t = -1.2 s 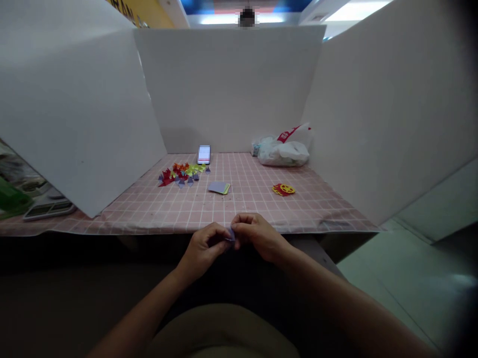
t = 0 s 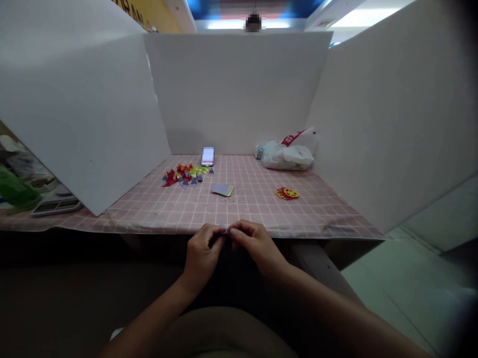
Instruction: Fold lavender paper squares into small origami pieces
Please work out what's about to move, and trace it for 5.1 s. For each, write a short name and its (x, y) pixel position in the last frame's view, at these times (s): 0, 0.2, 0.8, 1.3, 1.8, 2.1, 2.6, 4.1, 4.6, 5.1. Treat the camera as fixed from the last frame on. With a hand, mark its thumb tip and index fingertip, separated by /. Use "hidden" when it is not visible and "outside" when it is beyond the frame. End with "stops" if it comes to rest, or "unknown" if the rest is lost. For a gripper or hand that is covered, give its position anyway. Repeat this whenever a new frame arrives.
small folded lavender origami piece: (226, 234) (226, 236) (229, 234) (229, 233) (196, 198) (185, 184) hidden (175, 187) stops
lavender paper square: (221, 189) (221, 189) (221, 189) (221, 189) (221, 189) (221, 189) (221, 189) (225, 186) (219, 178) (235, 196)
left hand: (223, 235)/(227, 233) (221, 236)/(228, 235) (223, 235)/(226, 234) (225, 235)/(227, 234) (198, 197)/(199, 196) (186, 184)/(183, 181) unknown
right hand: (229, 231)/(226, 236) (227, 231)/(229, 236) (229, 229)/(233, 235) (229, 230)/(232, 235) (244, 211)/(247, 216) (245, 210)/(248, 215) (244, 210)/(248, 215) (247, 209)/(250, 214) (247, 210)/(249, 215) (242, 198)/(244, 200)

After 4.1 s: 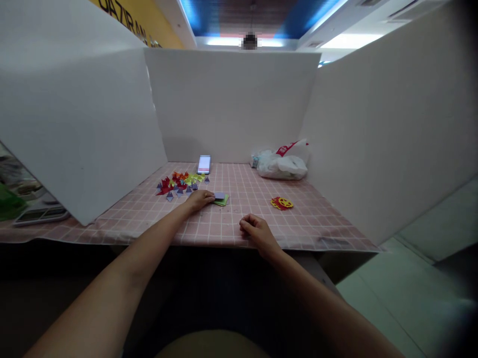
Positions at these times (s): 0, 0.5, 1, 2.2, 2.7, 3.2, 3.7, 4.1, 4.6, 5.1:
lavender paper square: (219, 196) (213, 187) (228, 207) (218, 200) (217, 198) (217, 219) (221, 213) (215, 218) stops
left hand: (215, 198)/(215, 199) (212, 187)/(210, 191) (226, 204)/(221, 208) (213, 199)/(217, 201) (216, 201)/(215, 202) (214, 214)/(212, 221) (216, 215)/(213, 221) (219, 217)/(217, 220) stops
right hand: (240, 221)/(243, 226) (239, 221)/(242, 226) (235, 209)/(238, 211) (223, 201)/(226, 206) (224, 200)/(224, 207) (224, 215)/(229, 220) (228, 216)/(231, 216) (219, 227)/(218, 225) (221, 225)/(220, 225) (221, 223)/(221, 225)

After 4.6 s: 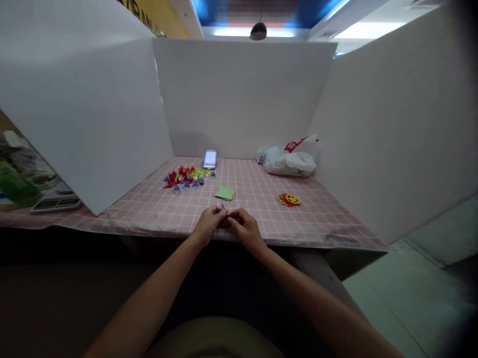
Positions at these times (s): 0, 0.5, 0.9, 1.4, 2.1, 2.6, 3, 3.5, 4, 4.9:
lavender paper square: (225, 214) (226, 212) (225, 211) (211, 210) (218, 225) (217, 238) (220, 239) (213, 236) (214, 245) (212, 244)
lavender paper square: hidden hidden hidden (235, 179) (225, 195) stops
left hand: (230, 210)/(226, 215) (230, 212)/(225, 215) (231, 214)/(227, 216) (206, 212)/(202, 215) (215, 226)/(213, 225) (210, 235)/(210, 232) (207, 238)/(211, 237) (208, 237)/(209, 240) (215, 244)/(215, 250) (211, 242)/(210, 250)
right hand: (229, 218)/(228, 219) (230, 217)/(229, 219) (228, 218)/(230, 219) (242, 185)/(240, 186) (222, 224)/(224, 227) (228, 236)/(222, 232) (231, 236)/(228, 235) (226, 233)/(221, 238) (223, 244)/(223, 251) (220, 246)/(221, 253)

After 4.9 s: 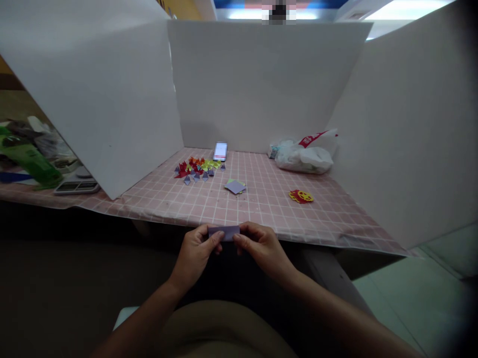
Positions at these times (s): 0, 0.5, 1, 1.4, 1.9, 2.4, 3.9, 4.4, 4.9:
lavender paper square: (225, 233) (224, 233) (224, 235) (226, 238) (227, 238) (224, 239) (236, 230) (233, 235) (232, 243)
left hand: (224, 231)/(222, 239) (223, 231)/(221, 242) (223, 232)/(222, 241) (225, 235)/(223, 245) (225, 235)/(221, 245) (233, 241)/(225, 246) (243, 232)/(240, 237) (232, 233)/(223, 245) (232, 239)/(228, 248)
right hand: (233, 235)/(234, 242) (236, 231)/(234, 238) (236, 230)/(236, 242) (233, 236)/(236, 244) (234, 235)/(236, 243) (234, 236)/(236, 244) (241, 225)/(244, 234) (242, 227)/(245, 235) (239, 235)/(246, 239)

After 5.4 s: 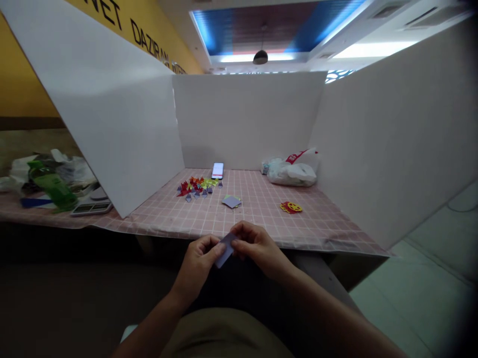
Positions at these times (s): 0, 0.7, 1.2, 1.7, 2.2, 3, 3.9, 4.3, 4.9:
lavender paper square: (226, 250) (221, 257) (222, 254) (223, 255) (222, 255) (221, 255) (225, 256) (224, 248) (224, 260)
left hand: (227, 244)/(226, 254) (220, 247)/(219, 245) (221, 246)/(220, 242) (221, 247)/(220, 246) (218, 248)/(218, 247) (221, 244)/(216, 240) (216, 243)/(218, 240) (223, 250)/(221, 254) (221, 252)/(219, 251)
right hand: (231, 244)/(232, 239) (231, 248)/(226, 246) (231, 246)/(229, 242) (232, 247)/(232, 243) (235, 248)/(233, 244) (234, 243)/(232, 239) (230, 242)/(237, 251) (232, 235)/(228, 251) (227, 251)/(225, 250)

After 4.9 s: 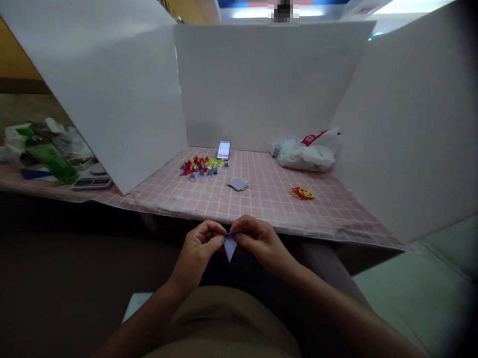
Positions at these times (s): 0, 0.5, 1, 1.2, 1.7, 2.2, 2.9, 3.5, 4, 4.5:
lavender paper square: (230, 246) (231, 245) (230, 245) (229, 245) (228, 242) (226, 237) (226, 233) (229, 233) (230, 234) (227, 231)
left hand: (227, 237)/(225, 235) (225, 233)/(224, 228) (227, 235)/(221, 228) (224, 235)/(220, 231) (227, 231)/(222, 231) (221, 230)/(216, 227) (225, 229)/(222, 234) (229, 229)/(226, 237) (227, 230)/(226, 236) (224, 231)/(223, 237)
right hand: (234, 237)/(233, 236) (238, 237)/(234, 240) (239, 237)/(237, 242) (240, 239)/(236, 245) (236, 237)/(234, 239) (233, 233)/(232, 233) (226, 239)/(230, 246) stops

